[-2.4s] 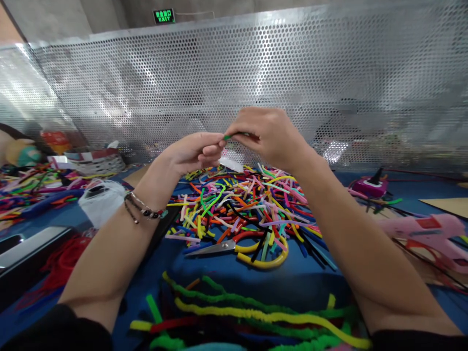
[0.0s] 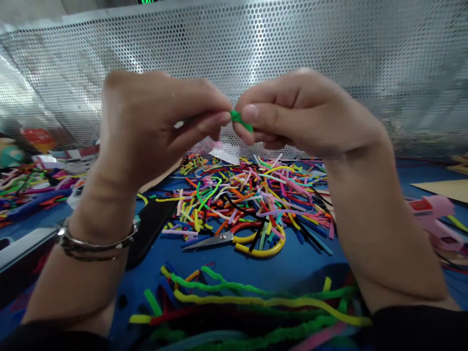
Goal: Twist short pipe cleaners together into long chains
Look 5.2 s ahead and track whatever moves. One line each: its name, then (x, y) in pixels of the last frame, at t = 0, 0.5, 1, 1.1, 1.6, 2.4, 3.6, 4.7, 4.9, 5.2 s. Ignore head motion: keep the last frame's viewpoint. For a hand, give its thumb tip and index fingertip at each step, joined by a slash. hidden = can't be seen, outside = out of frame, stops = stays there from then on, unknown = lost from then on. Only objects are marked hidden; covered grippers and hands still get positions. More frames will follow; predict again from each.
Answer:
green pipe cleaner chain: (236, 117) (232, 100) (227, 72) (225, 73) (227, 85) (241, 96) (223, 113) (206, 130) (224, 132) (263, 168)
left hand: (226, 111)/(232, 122) (222, 96)/(229, 120) (225, 92)/(224, 116) (219, 82)/(227, 109) (226, 92)/(232, 107) (233, 109)/(224, 125) (223, 108)/(220, 135) (214, 122)/(208, 149) (229, 136)/(219, 149) (263, 168)/(246, 179)
right hand: (238, 107)/(237, 142) (233, 104)/(233, 127) (231, 69)/(239, 96) (232, 62)/(229, 74) (232, 67)/(230, 92) (242, 67)/(254, 120) unknown

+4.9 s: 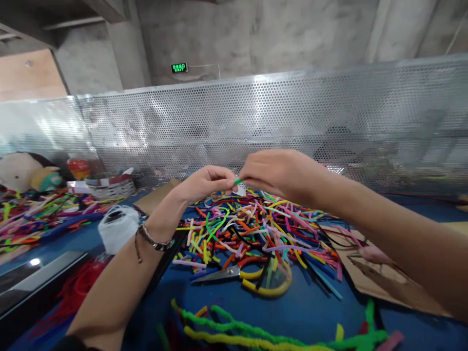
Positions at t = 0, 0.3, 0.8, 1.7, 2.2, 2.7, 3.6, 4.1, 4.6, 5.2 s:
green pipe cleaner chain: (238, 182) (266, 209) (275, 244) (285, 278) (285, 297) (280, 280) (286, 297) (285, 319) (286, 289) (285, 284)
left hand: (241, 187)/(233, 192) (266, 210)/(253, 217) (273, 240)/(262, 256) (279, 276)/(274, 279) (291, 303)/(275, 344) (270, 276)/(266, 281) (275, 289)/(269, 297) (292, 294)/outside (280, 295)/(274, 316) (281, 285)/(290, 289)
right hand: (244, 182)/(246, 187) (278, 209)/(281, 216) (287, 254)/(292, 266) (285, 273)/(298, 292) (304, 308)/(293, 306) (284, 275)/(293, 295) (290, 296)/(306, 326) (315, 335)/(292, 320) (308, 288)/(294, 289) (305, 287)/(288, 282)

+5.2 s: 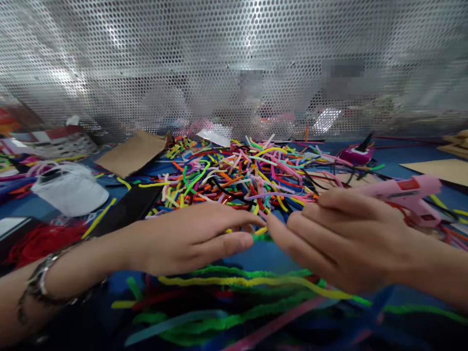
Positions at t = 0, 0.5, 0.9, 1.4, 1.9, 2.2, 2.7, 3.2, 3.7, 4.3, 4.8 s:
green pipe cleaner chain: (262, 235) (265, 225) (258, 226) (265, 233) (262, 228) (250, 204) (242, 200) (252, 216) (250, 213) (254, 230) (259, 239)
short green pipe cleaner: hidden hidden hidden hidden (248, 172) (260, 149) (247, 197) (260, 217) hidden hidden hidden
left hand: (256, 239)/(268, 238) (258, 234)/(264, 250) (249, 234)/(259, 248) (260, 237)/(259, 256) (256, 232)/(259, 248) (250, 210)/(250, 222) (243, 200)/(236, 214) (249, 217)/(239, 235) (249, 216)/(239, 236) (254, 227)/(238, 255) (245, 236)/(234, 242)
right hand: (286, 238)/(266, 233) (275, 194)/(270, 203) (266, 186)/(271, 186) (261, 174)/(259, 173) (254, 175)/(255, 182) (262, 148)/(250, 151) (259, 194)/(250, 193) (255, 208)/(254, 221) (263, 213)/(260, 223) (280, 234)/(260, 228) (258, 231)/(266, 250)

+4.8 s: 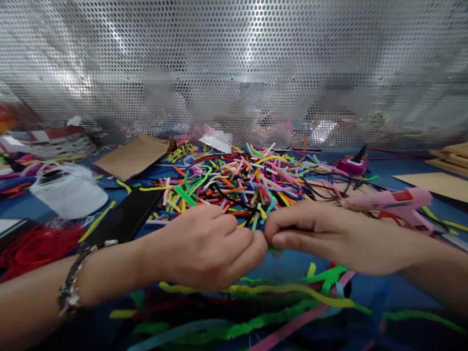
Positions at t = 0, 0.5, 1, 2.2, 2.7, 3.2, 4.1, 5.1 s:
green pipe cleaner chain: (266, 246) (261, 240) (269, 245) (271, 254) (265, 230) (260, 229) (268, 242) (268, 248)
left hand: (253, 243)/(240, 248) (263, 235)/(244, 265) (255, 247)/(246, 251) (260, 260)/(245, 258) (262, 239)/(235, 260) (253, 237)/(230, 258) (260, 250)/(227, 267) (264, 251)/(244, 287)
right hand: (267, 237)/(273, 257) (287, 246)/(281, 249) (265, 236)/(292, 259) (267, 246)/(300, 278) (293, 235)/(273, 230) (276, 236)/(269, 239) (293, 248)/(275, 244) (293, 262)/(268, 243)

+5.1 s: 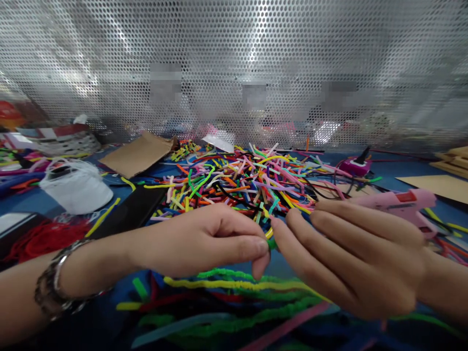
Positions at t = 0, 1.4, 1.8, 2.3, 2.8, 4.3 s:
green pipe cleaner chain: (271, 244) (268, 251) (265, 236) (262, 216) (246, 178) (249, 224)
left hand: (268, 246)/(247, 281) (247, 246)/(251, 234) (264, 233)/(247, 261) (243, 207)/(235, 212) (209, 178)/(205, 188) (245, 230)/(242, 234)
right hand: (296, 257)/(271, 240) (268, 246)/(283, 275) (284, 238)/(268, 228) (270, 217)/(284, 241) (293, 186)/(289, 192) (259, 161)/(260, 158)

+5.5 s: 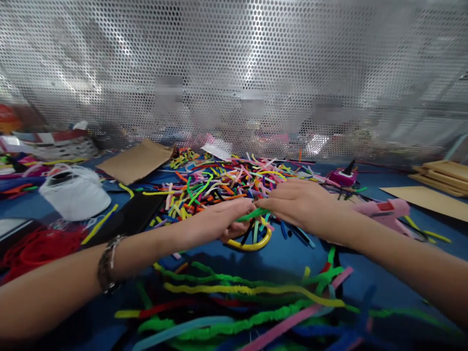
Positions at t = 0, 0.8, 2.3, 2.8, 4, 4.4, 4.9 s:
green pipe cleaner chain: (252, 214) (247, 217) (242, 197) (251, 223) (249, 211) (251, 208) (256, 211)
long pink pipe cleaner: hidden hidden (241, 274) (234, 286) (238, 284) stops
left hand: (253, 205)/(249, 223) (238, 222)/(231, 226) (234, 203)/(225, 212) (248, 230)/(231, 240) (249, 209)/(244, 227) (251, 208)/(241, 226) (255, 218)/(244, 235)

